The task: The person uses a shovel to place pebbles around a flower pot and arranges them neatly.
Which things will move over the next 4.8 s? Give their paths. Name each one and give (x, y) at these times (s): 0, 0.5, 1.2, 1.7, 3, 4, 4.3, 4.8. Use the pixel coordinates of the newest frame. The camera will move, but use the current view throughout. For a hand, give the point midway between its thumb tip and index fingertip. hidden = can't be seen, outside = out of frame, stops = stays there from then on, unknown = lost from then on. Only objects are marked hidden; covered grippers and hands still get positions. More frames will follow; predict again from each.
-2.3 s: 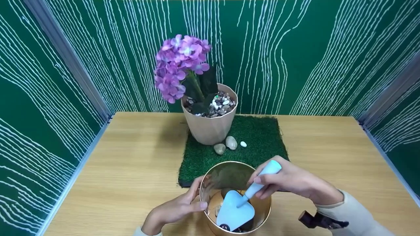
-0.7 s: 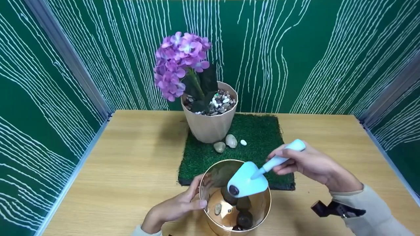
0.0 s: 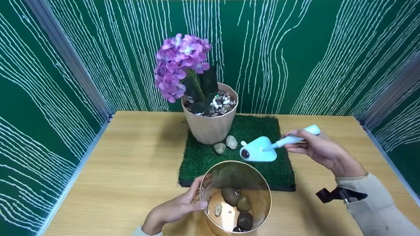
light blue toy shovel: (271, 147) (267, 148) (256, 152) (256, 153) (270, 148) (260, 165) (250, 174) (240, 185)
small dark brown pebble: (245, 153) (242, 150) (233, 152) (232, 151) (227, 153) stops
right hand: (297, 133) (289, 137) (276, 142) (275, 143) (295, 136) (285, 150) (270, 162) (251, 179)

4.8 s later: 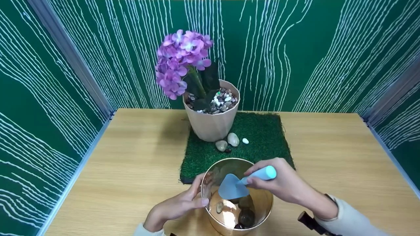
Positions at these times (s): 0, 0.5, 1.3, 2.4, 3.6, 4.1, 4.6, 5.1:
light blue toy shovel: (242, 182) (237, 187) (234, 192) (230, 201) (235, 204) (233, 200) (233, 202) (231, 207)
small beige pebble: (220, 207) (220, 207) (220, 207) (218, 218) hidden (221, 220) (221, 220) hidden
right hand: (253, 176) (243, 186) (239, 192) (234, 199) (241, 201) (238, 197) (238, 197) (236, 203)

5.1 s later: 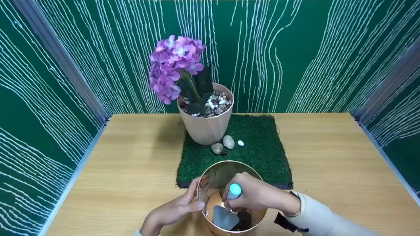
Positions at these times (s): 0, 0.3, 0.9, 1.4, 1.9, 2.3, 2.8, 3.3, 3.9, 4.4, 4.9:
light blue toy shovel: (228, 209) (228, 207) (229, 205) (238, 199) (240, 196) (250, 180) (261, 159) (270, 144) (260, 149) (255, 150) (263, 143)
small beige pebble: hidden hidden hidden (215, 221) (217, 215) (223, 195) (231, 168) (241, 147) (235, 150) (230, 154) (230, 154)
right hand: (232, 205) (232, 202) (236, 196) (251, 182) (260, 175) (272, 162) (286, 143) (294, 131) (276, 140) (272, 142) (283, 136)

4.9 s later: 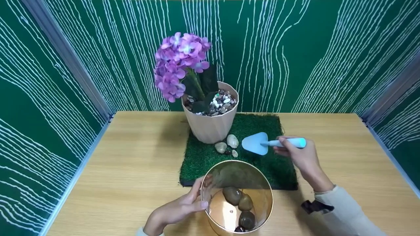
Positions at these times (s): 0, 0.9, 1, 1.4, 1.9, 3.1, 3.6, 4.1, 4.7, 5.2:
light blue toy shovel: (268, 144) (263, 162) (259, 168) (249, 186) (246, 201) (241, 215) (240, 216) (239, 217) (240, 215) (240, 211)
glossy dark red pebble: (240, 229) (240, 229) (240, 229) (240, 229) (240, 229) (238, 230) hidden hidden (230, 230) (229, 229)
right hand: (288, 136) (288, 150) (283, 157) (263, 180) (253, 199) (249, 218) (249, 219) (247, 217) (244, 212) (248, 203)

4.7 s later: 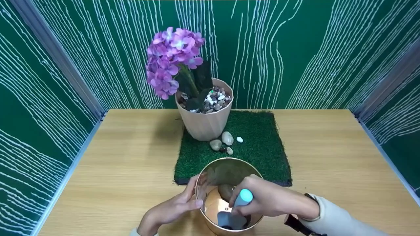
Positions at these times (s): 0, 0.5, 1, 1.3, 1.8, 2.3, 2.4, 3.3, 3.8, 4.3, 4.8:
light blue toy shovel: (235, 212) (235, 208) (239, 203) (241, 201) (244, 198) (246, 195) (247, 196) (258, 169) (270, 149) (271, 145) (264, 145)
glossy dark red pebble: (226, 227) (224, 226) (224, 224) (224, 223) (224, 222) (225, 220) (225, 221) (233, 183) (243, 157) (245, 148) (241, 146)
right hand: (239, 209) (243, 200) (252, 187) (256, 182) (262, 177) (266, 175) (266, 175) (284, 149) (297, 134) (294, 133) (284, 136)

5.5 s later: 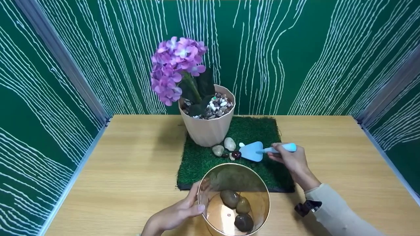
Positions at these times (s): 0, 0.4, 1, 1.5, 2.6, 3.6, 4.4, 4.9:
light blue toy shovel: (263, 151) (267, 149) (275, 143) (264, 164) (247, 187) (243, 199) (243, 206) (240, 210)
large dark round pebble: (244, 222) (244, 222) (244, 222) (244, 222) (244, 222) (244, 222) (241, 227) (236, 230)
right hand: (281, 143) (286, 142) (302, 134) (288, 154) (258, 182) (247, 198) (248, 207) (244, 210)

